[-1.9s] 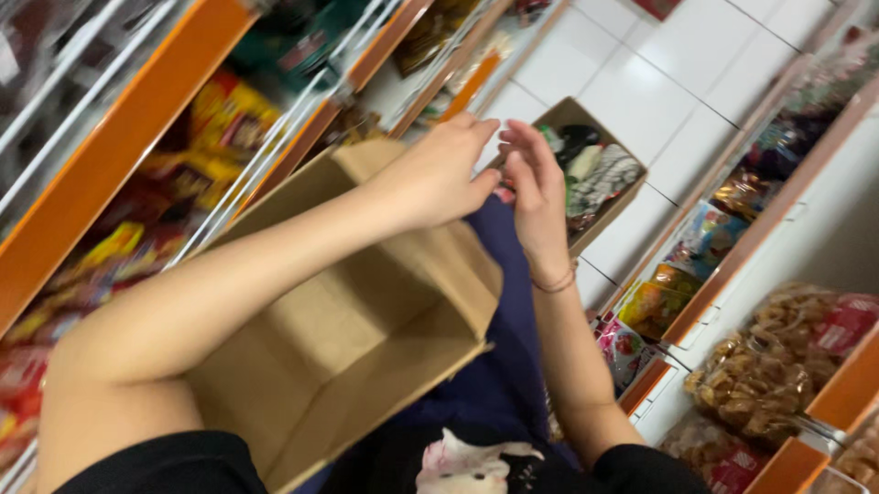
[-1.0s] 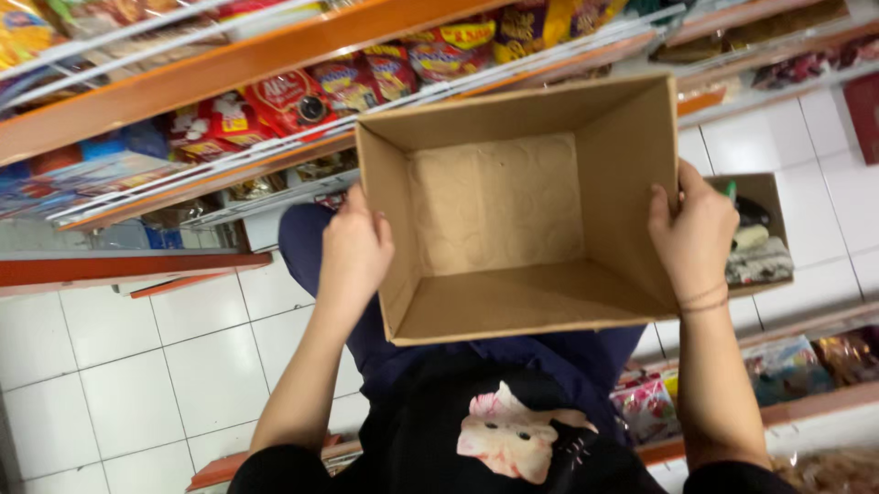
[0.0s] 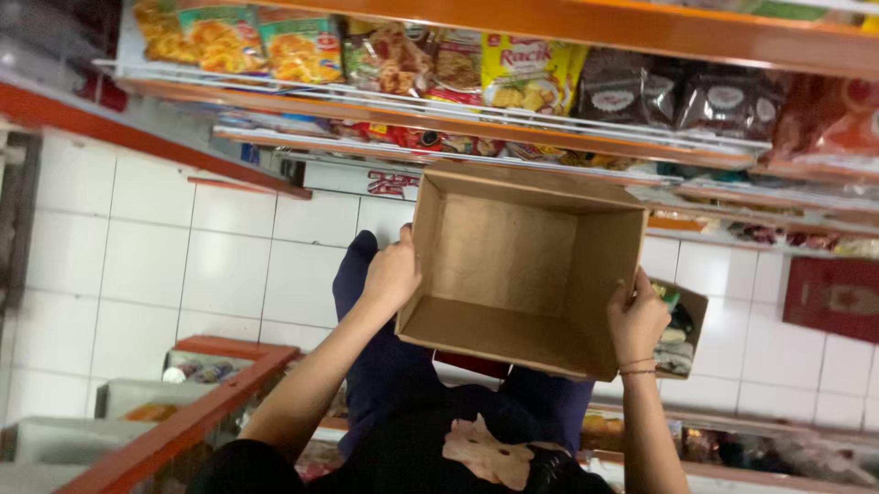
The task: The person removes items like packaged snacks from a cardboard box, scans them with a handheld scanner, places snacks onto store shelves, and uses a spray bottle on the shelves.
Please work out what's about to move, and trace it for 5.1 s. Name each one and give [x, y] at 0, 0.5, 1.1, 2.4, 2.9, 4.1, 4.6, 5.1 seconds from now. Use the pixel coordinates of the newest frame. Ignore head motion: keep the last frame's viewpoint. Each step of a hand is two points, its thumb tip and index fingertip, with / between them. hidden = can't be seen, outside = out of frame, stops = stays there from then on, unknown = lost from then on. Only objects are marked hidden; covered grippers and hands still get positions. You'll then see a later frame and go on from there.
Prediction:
empty cardboard box: [519, 272] [374, 254] [265, 280] [268, 228] [258, 233] [229, 242] [229, 242] hidden
red Bintang crate: [470, 364] [470, 364] [470, 364] [470, 364] [470, 364] [475, 300] [491, 321] [465, 303]
left hand: [411, 257]/[404, 231] [172, 326]/[157, 311] [71, 322]/[60, 318] [241, 279]/[233, 282] [249, 283]/[222, 286] [472, 228]/[494, 185] [529, 296]/[564, 283] [514, 300]/[527, 280]
right hand: [621, 283]/[630, 267] [421, 248]/[418, 223] [240, 258]/[235, 248] [254, 244]/[264, 224] [255, 244]/[260, 224] [605, 272]/[625, 261] [626, 394]/[648, 398] [588, 404]/[603, 409]

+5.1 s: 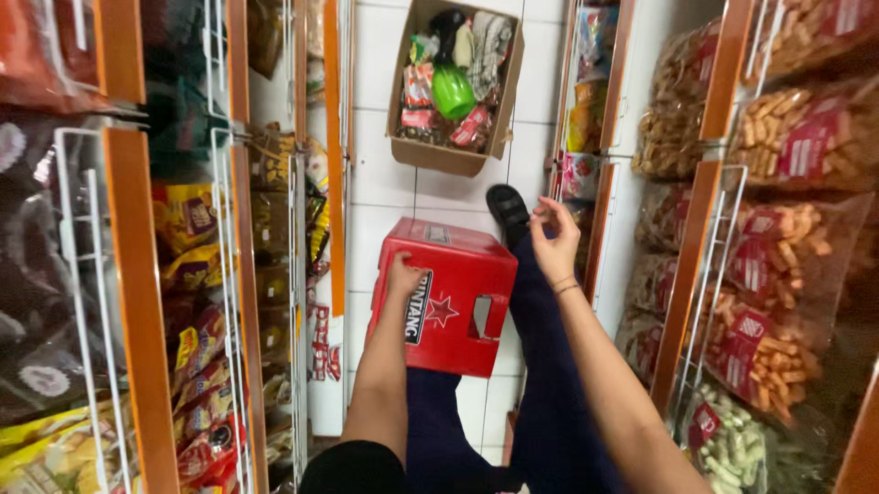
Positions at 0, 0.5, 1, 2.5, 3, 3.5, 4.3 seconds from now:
red Bintang crate: [442, 299] [447, 300] [427, 254] [430, 249] [430, 249] [430, 249] hidden
cardboard box with snacks, scanner and cloth: [453, 82] [453, 82] [453, 82] [454, 77] [471, 74] [500, 57] [469, 162]
green spray bottle: [452, 91] hidden hidden [449, 99] [475, 78] [510, 58] [484, 161]
left hand: [429, 266]/[406, 247] [403, 267]/[375, 256] [382, 232]/[346, 216] [398, 84]/[390, 90] [418, 78]/[412, 79] [433, 52]/[416, 53] [362, 157]/[338, 156]
right hand: [535, 216]/[540, 199] [490, 284]/[513, 282] [479, 230]/[489, 214] [495, 85]/[505, 100] [519, 70]/[530, 82] [574, 58]/[584, 72] [571, 140]/[584, 161]

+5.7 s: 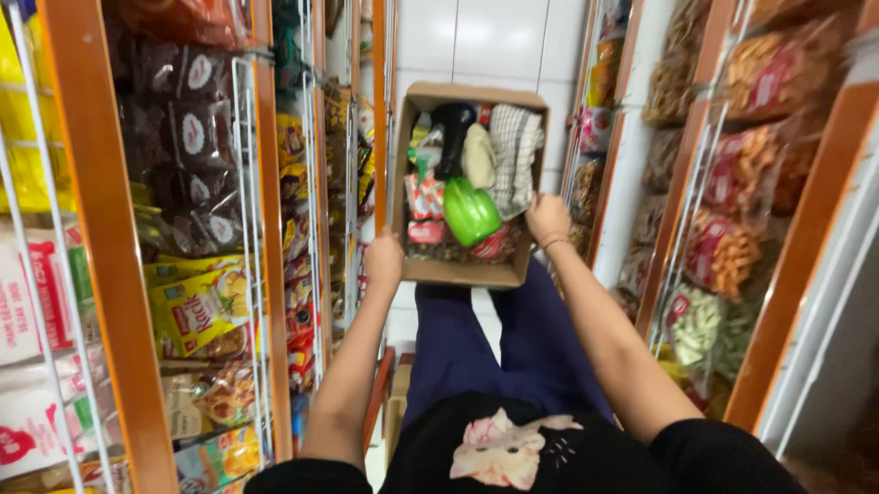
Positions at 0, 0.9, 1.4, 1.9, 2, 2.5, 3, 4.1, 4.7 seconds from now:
cardboard box with snacks, scanner and cloth: [467, 185] [514, 126] [556, 50] [572, 38] [566, 42] [561, 53] [561, 53] [555, 84] [543, 121]
green spray bottle: [470, 211] [527, 136] [582, 53] [599, 32] [598, 36] [599, 40] [595, 41] [573, 84] [579, 118]
left hand: [394, 233]/[388, 234] [447, 158]/[446, 163] [502, 87]/[493, 97] [508, 41]/[503, 36] outside outside outside outside [581, 78]/[609, 91]
right hand: [532, 195]/[536, 203] [599, 127]/[604, 129] [647, 80]/[656, 49] [654, 67]/[688, 44] [649, 80]/[690, 68] [612, 111]/[635, 125] [600, 116]/[606, 126] [551, 160]/[556, 161] [563, 151]/[557, 172]

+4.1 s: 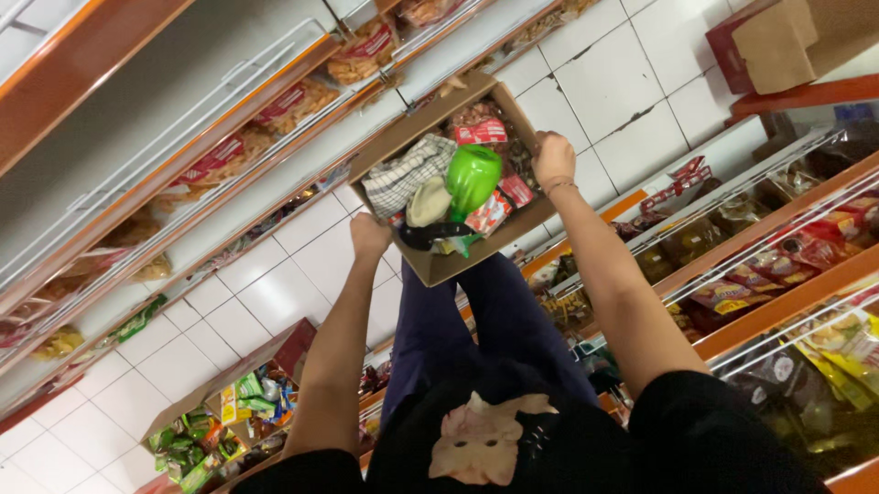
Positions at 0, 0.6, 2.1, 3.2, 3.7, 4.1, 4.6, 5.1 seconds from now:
cardboard box with snacks, scanner and cloth: [453, 178] [479, 168] stops
green spray bottle: [471, 178] [501, 159] [432, 228] hidden hidden hidden hidden hidden
left hand: [384, 219]/[380, 228] [479, 184]/[468, 154] [456, 247]/[432, 169] unknown
right hand: [538, 148]/[537, 144] [534, 149]/[547, 136] [419, 215]/[445, 216] unknown

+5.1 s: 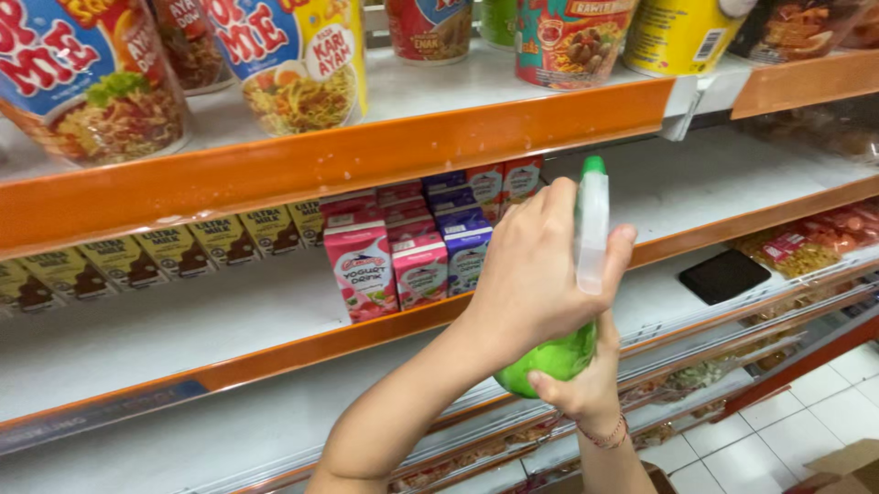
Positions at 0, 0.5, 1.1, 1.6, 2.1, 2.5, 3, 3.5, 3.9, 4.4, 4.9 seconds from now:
green spray bottle: [552, 336] [414, 408] outside outside outside outside outside [443, 469] [537, 444] outside outside
left hand: [633, 237]/[580, 218] [465, 322]/[418, 273] outside outside outside outside outside/[181, 466] [461, 410]/[441, 387] [573, 388]/[550, 358] [546, 461]/[528, 432] outside/[395, 474]
right hand: [534, 373]/[573, 275] [409, 451]/[438, 325] outside outside outside outside outside/[250, 486] outside/[466, 420] [521, 471]/[555, 405] outside/[537, 479] outside

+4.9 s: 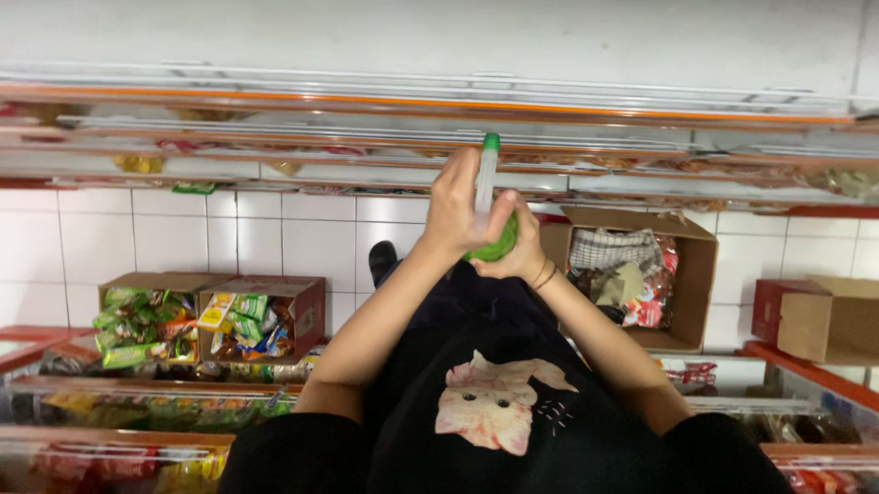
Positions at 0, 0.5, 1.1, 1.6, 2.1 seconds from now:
green spray bottle: [492, 231] [318, 232] [104, 237] [194, 208] [503, 257]
left hand: [513, 193]/[491, 160] [287, 186]/[256, 175] [20, 189]/outside [157, 188]/[122, 137] [510, 276]/[535, 239]
right hand: [475, 258]/[503, 192] [343, 263]/[336, 189] [162, 267]/[128, 192] [223, 240]/[229, 173] [473, 244]/[533, 248]

